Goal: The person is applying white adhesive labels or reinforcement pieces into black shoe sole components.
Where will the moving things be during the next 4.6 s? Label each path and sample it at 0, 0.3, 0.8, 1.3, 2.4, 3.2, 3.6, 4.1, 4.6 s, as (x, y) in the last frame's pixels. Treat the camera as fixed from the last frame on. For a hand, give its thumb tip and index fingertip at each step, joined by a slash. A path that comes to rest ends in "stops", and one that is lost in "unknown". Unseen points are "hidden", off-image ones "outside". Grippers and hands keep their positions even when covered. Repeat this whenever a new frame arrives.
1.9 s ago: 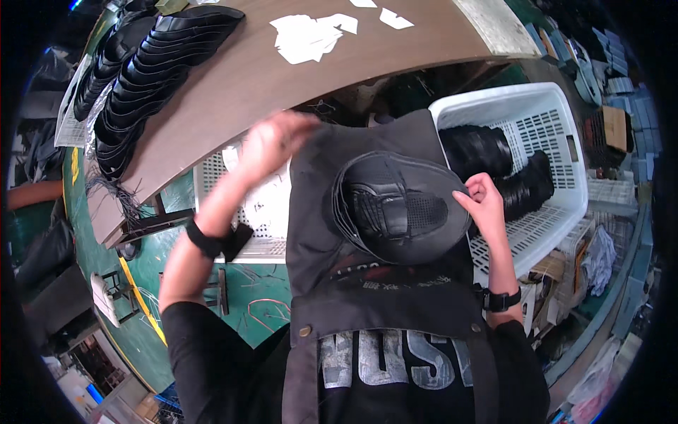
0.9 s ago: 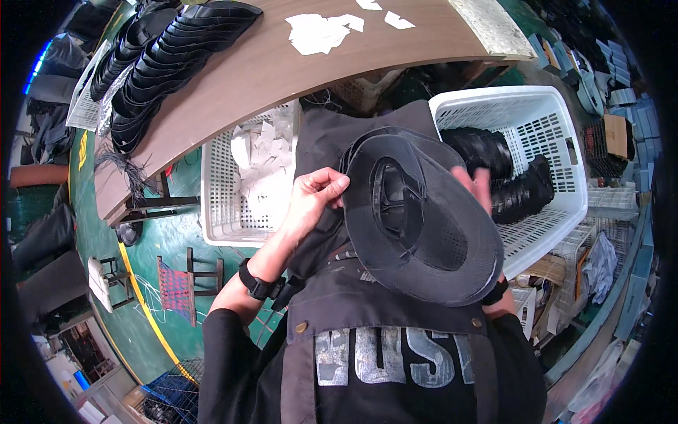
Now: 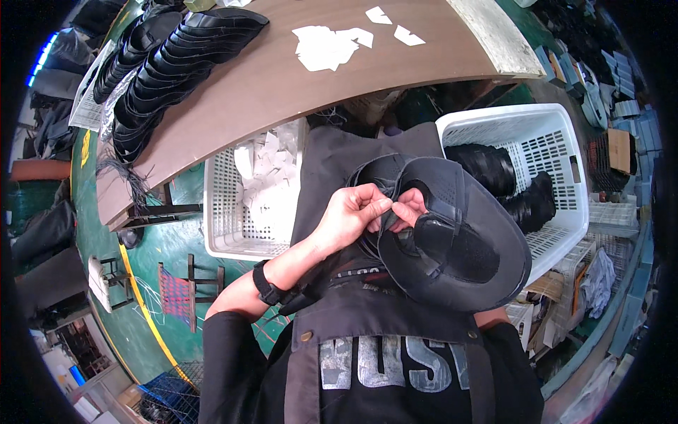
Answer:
black shoe upper: (456, 235) (456, 217) (455, 201) (455, 192) (459, 225) (438, 243) (434, 248) stops
white reinforcement piece: hidden hidden hidden hidden (363, 102) (384, 196) (382, 207) (391, 206) (394, 212)
left hand: (388, 202)/(386, 211) (397, 198)/(394, 206) (370, 127)/(365, 129) (326, 52)/(322, 52) (350, 104)/(352, 96) (379, 193)/(360, 189) (387, 201)/(375, 203) (391, 203)/(376, 197) (400, 200)/(389, 196)
right hand: (399, 206)/(398, 199) (404, 197)/(404, 192) (412, 181)/(412, 177) (417, 179)/(417, 177) (403, 191)/(405, 188) (395, 199)/(398, 196) (395, 203)/(398, 200) (397, 207)/(400, 206) (393, 209)/(396, 208)

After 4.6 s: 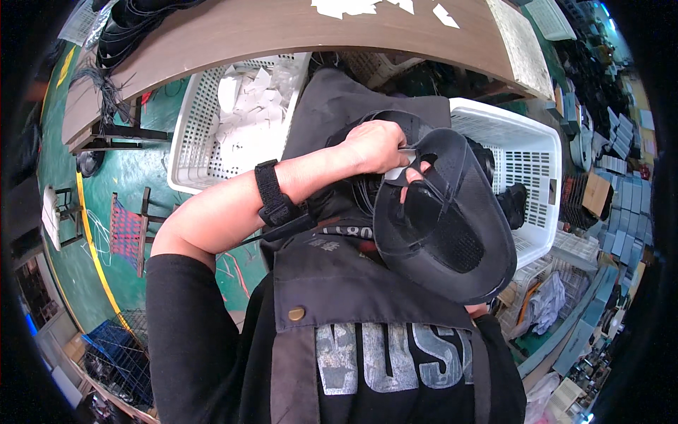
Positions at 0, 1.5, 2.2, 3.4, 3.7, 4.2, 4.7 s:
black shoe upper: (445, 217) (445, 214) (477, 175) outside outside stops
black shoe upper: (379, 160) (379, 160) (379, 160) (409, 168) (436, 171) (451, 189) (446, 235)
left hand: (407, 161)/(393, 154) (394, 162)/(388, 148) (413, 126)/(428, 118) outside (370, 116)/(368, 101) (386, 143)/(389, 137) (394, 166)/(396, 171)
right hand: (395, 168)/(396, 169) (405, 164)/(401, 165) (457, 157)/(450, 154) (456, 182)/(466, 180) (486, 184)/(490, 180) (515, 212)/(516, 199) (419, 168)/(397, 179)

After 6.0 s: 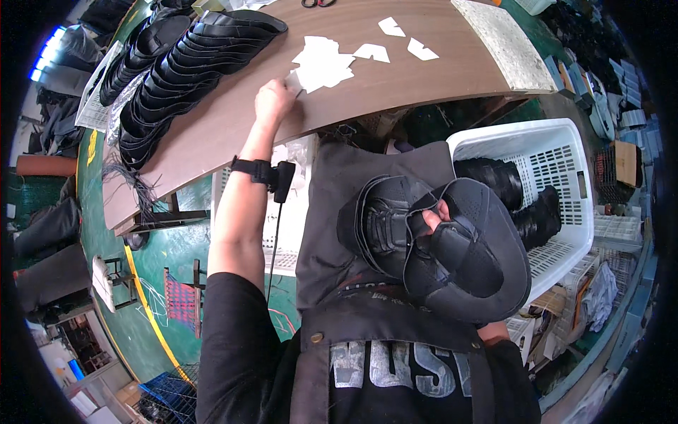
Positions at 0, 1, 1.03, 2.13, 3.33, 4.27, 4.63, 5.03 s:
black shoe upper: (468, 251) (454, 266) (452, 266) (452, 273) (476, 268) (213, 123) stops
black shoe upper: (390, 225) (390, 225) (390, 225) (390, 225) hidden (418, 237) (445, 256) (466, 281)
white reinforcement piece: (293, 83) (397, 233) (395, 233) (398, 242) hidden hidden hidden hidden
left hand: (288, 89)/(283, 88) (398, 220)/(383, 218) (398, 218)/(384, 216) (404, 244)/(399, 227) (390, 237)/(420, 223) (272, 180)/(279, 165) (373, 209)/(371, 206) (406, 233)/(405, 236)
right hand: (420, 206)/(416, 205) (411, 221)/(411, 226) (408, 222)/(409, 228) (410, 239)/(412, 250) (417, 229)/(416, 224) (469, 231)/(478, 230) (525, 239)/(505, 239) (408, 246)/(399, 224)

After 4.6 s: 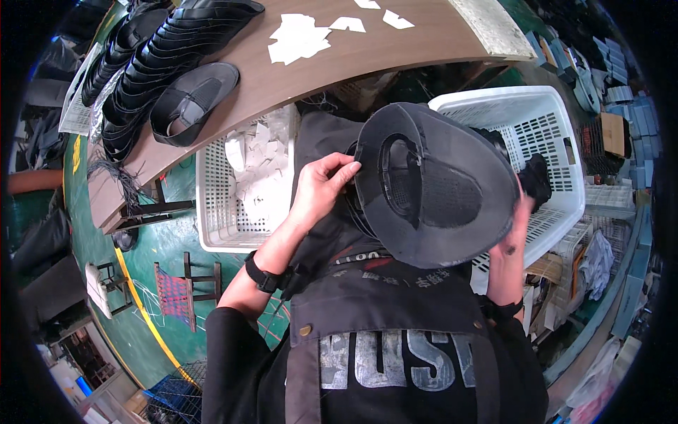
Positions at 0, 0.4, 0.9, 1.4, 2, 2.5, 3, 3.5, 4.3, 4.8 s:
black shoe upper: (436, 185) (456, 219) (463, 215) (468, 204) (452, 217) (451, 228) (445, 233) (457, 231) (481, 187) (293, 34)
black shoe upper: hidden (366, 165) (366, 165) (366, 165) (366, 165) (366, 165) (366, 165) (366, 165) (380, 179) (387, 187)
white reinforcement piece: hidden hidden hidden (292, 54) (402, 179) (390, 190) (391, 203) (404, 189) hidden hidden
left hand: (358, 167)/(356, 166) (394, 187)/(393, 192) (329, 75)/(327, 68) (283, 55)/(280, 53) (398, 176)/(384, 176) (398, 184)/(383, 176) (391, 194)/(384, 184) (408, 196)/(401, 182) (380, 191)/(407, 154) (231, 100)/(240, 82)
right hand: (518, 181)/(497, 184) (397, 201)/(386, 182) (414, 177)/(414, 170) (423, 173)/(422, 166) (419, 180)/(418, 169) (409, 193)/(407, 180) (403, 197)/(401, 183) (406, 196)/(404, 181) (439, 161)/(434, 147) (442, 171)/(450, 151)

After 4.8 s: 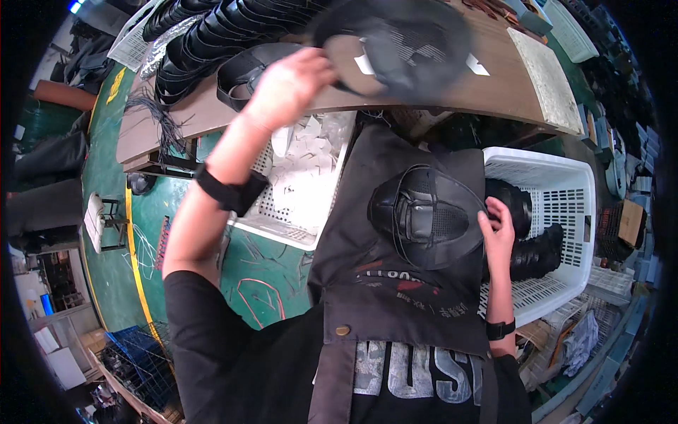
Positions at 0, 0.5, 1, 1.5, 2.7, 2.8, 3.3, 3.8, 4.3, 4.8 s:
black shoe upper: (392, 48) (269, 75) stops
black shoe upper: (436, 216) (455, 220) (490, 243) (496, 266) (509, 247) (507, 248) (488, 273) (489, 275) (487, 279) (474, 279)
white reinforcement piece: hidden hidden hidden hidden (414, 36) (447, 102) (439, 215) (431, 228) (432, 237) (437, 231)
left hand: (318, 87)/(332, 74) (353, 164)/(352, 142) (419, 201)/(420, 200) (452, 217)/(447, 219) (404, 42)/(398, 40) (439, 104)/(439, 103) (444, 214)/(435, 204) (436, 224)/(422, 222) (438, 234)/(426, 229) (429, 242)/(414, 237)
right hand: (481, 215)/(491, 199) (494, 219)/(499, 222) (538, 238)/(536, 234) (448, 222)/(446, 220) (470, 205)/(467, 206) (474, 208)/(472, 208) (452, 220)/(453, 222) (446, 229)/(447, 234) stops

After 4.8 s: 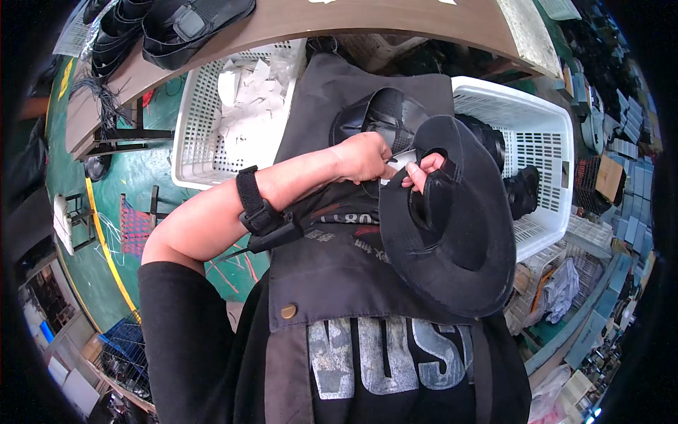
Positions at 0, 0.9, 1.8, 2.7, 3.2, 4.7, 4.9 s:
black shoe upper: (449, 217) (433, 208) outside (195, 14) stops
black shoe upper: (381, 114) (381, 114) (393, 142) (449, 170) (477, 194) (487, 160) (476, 179)
white reinforcement piece: hidden hidden hidden hidden hidden (434, 105) (421, 135)
left hand: (392, 176)/(374, 172) (401, 186)/(390, 178) (166, 31)/(174, 20) (375, 115)/(380, 128) (420, 143)/(417, 143) (430, 102)/(422, 101) (418, 136)/(400, 133)
right hand: (409, 165)/(415, 169) (431, 151)/(420, 137) (439, 163)/(451, 148) (515, 183)/(492, 172) (412, 160)/(398, 147) (433, 141)/(436, 133) (429, 146)/(431, 143)

